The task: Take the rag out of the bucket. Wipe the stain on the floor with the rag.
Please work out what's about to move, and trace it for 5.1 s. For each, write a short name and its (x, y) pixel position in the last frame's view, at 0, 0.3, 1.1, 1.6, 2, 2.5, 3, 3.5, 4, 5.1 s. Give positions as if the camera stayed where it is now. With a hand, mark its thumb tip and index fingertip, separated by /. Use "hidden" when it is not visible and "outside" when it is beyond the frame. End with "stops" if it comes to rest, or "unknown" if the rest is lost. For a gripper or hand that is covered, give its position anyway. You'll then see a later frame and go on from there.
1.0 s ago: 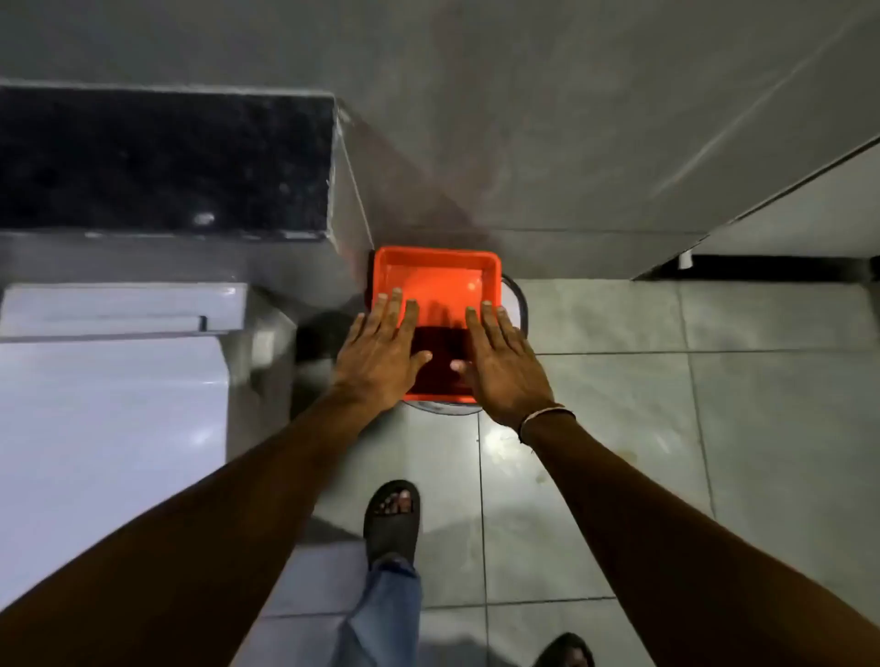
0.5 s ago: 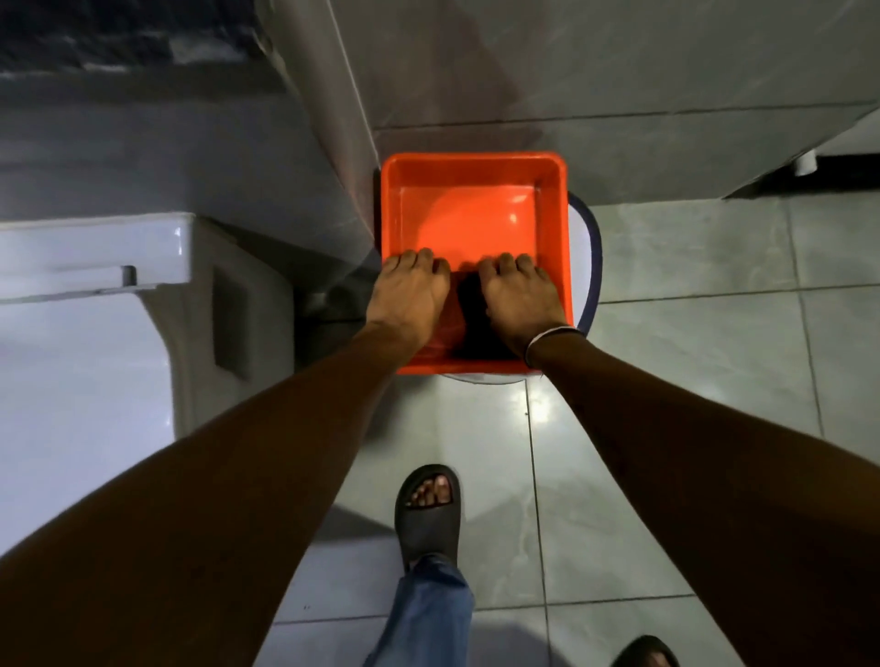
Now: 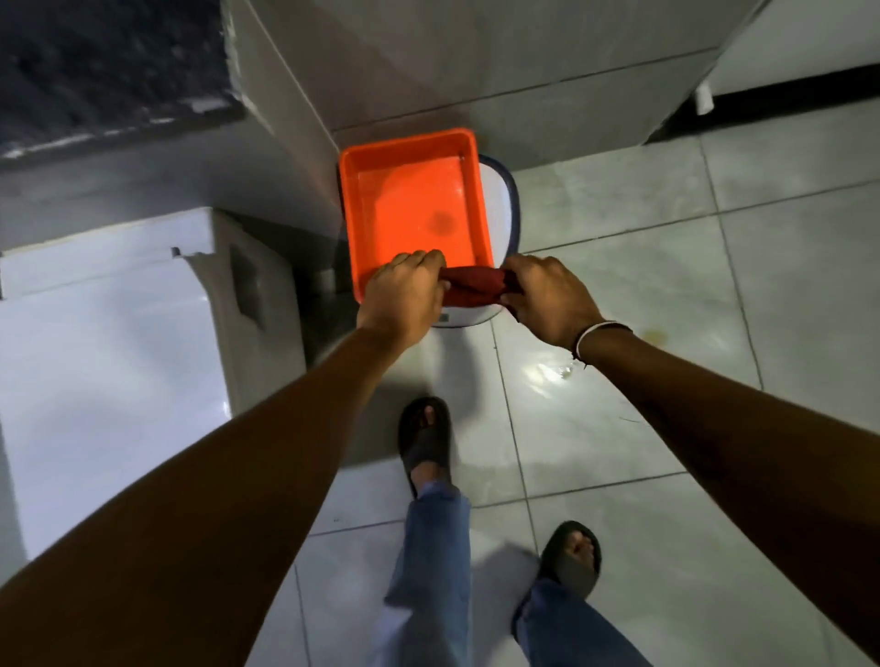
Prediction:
dark red rag: (474, 285) (571, 405) (592, 411) (617, 390) (634, 375) (649, 338) (619, 322) (587, 359) (623, 350) (675, 333)
left hand: (440, 284)/(432, 276) (535, 388)/(529, 374) (549, 432)/(549, 382) (553, 434)/(538, 366) (552, 435)/(538, 366) (551, 404)/(534, 330) (549, 405)/(533, 332) (550, 405)/(531, 335) (543, 410)/(529, 347) (564, 400)/(552, 333)
right hand: (511, 300)/(510, 278) (596, 413)/(601, 396) (582, 424)/(583, 396) (598, 396)/(613, 373) (612, 377)/(634, 355) (629, 331)/(656, 316) (596, 323)/(619, 303) (572, 374)/(580, 345) (599, 352)/(621, 330) (647, 329)/(670, 312)

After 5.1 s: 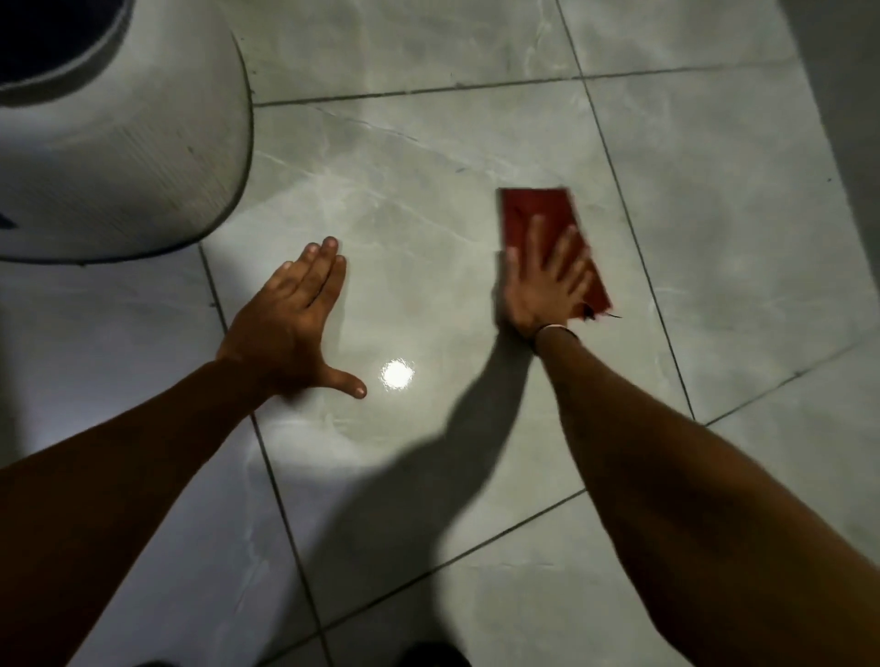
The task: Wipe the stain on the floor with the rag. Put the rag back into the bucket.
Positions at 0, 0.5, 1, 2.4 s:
dark red rag: (551, 254) (590, 292) (528, 322) outside
left hand: (373, 398)/(339, 260) (377, 396)/(338, 261) (365, 394)/(306, 272) unknown
right hand: (509, 251)/(540, 221) (556, 289)/(582, 258) (509, 354)/(509, 307) outside

